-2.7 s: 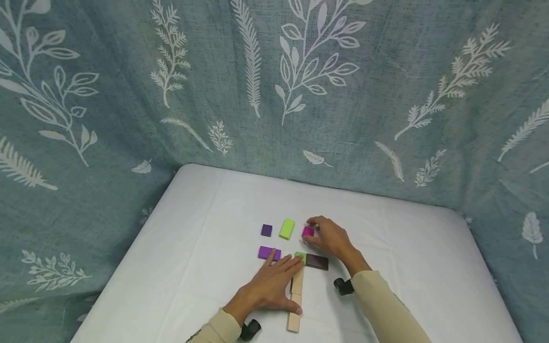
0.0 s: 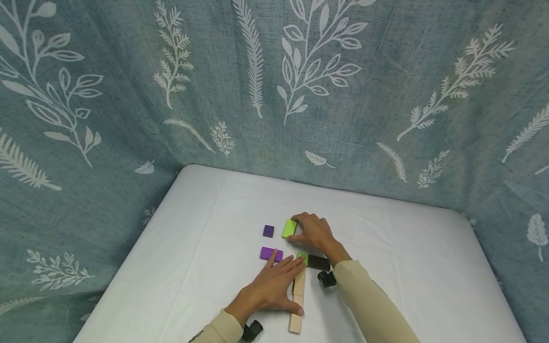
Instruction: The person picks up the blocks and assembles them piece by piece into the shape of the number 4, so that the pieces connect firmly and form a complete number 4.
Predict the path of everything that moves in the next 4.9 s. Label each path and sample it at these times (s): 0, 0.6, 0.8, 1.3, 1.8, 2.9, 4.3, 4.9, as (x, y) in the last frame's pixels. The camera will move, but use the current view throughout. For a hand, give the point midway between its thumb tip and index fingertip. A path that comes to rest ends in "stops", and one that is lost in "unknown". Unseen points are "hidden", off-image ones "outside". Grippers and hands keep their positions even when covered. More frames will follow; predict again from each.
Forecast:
small magenta square block: (308, 232) (308, 232) (308, 232) (310, 234) (315, 237) stops
lime green rectangular block: (289, 229) (294, 231) (296, 232) (300, 235) (304, 239) stops
right hand: (296, 227) (301, 229) (302, 230) (306, 232) (310, 237) (310, 240) (310, 240) (314, 248)

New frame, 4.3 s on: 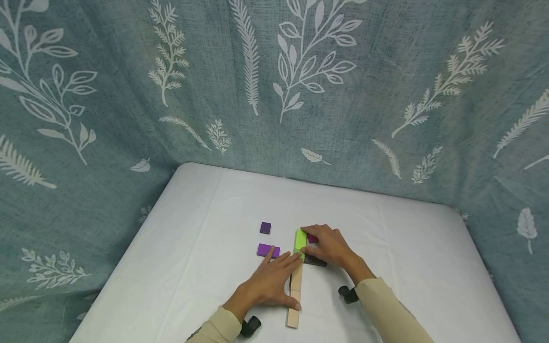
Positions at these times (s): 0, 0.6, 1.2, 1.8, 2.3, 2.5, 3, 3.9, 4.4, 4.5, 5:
right hand: (307, 236) (311, 245) (305, 257) stops

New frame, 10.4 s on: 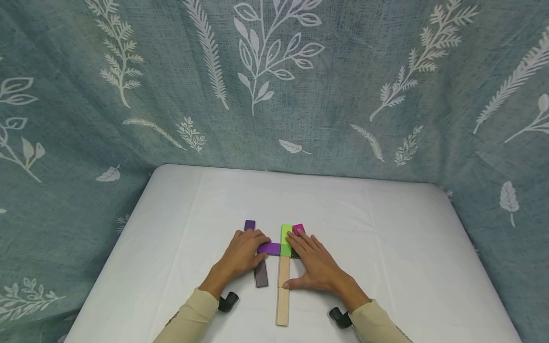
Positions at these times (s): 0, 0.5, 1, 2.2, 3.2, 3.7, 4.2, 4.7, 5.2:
left hand: (276, 245) (276, 246) (283, 246) (274, 234) (259, 226) stops

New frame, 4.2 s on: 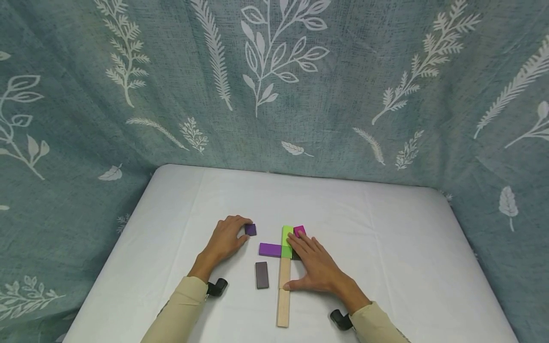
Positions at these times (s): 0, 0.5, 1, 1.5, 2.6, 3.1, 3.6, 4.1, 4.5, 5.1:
small dark purple square block: (250, 230) (250, 229) (250, 229) hidden (251, 233) (253, 238) (253, 241) (253, 245) stops

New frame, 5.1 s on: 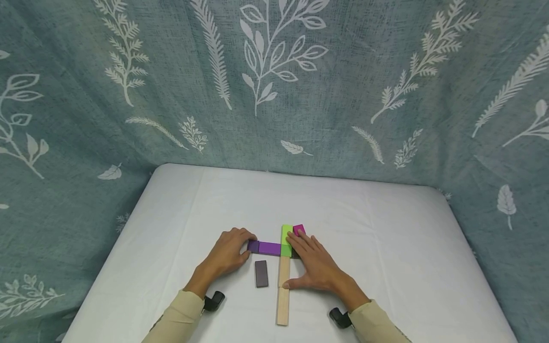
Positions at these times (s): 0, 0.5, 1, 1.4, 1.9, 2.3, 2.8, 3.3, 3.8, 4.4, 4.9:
left hand: (260, 243) (261, 243) (262, 242) (263, 241) (266, 247) (271, 256) (272, 261) (272, 264) stops

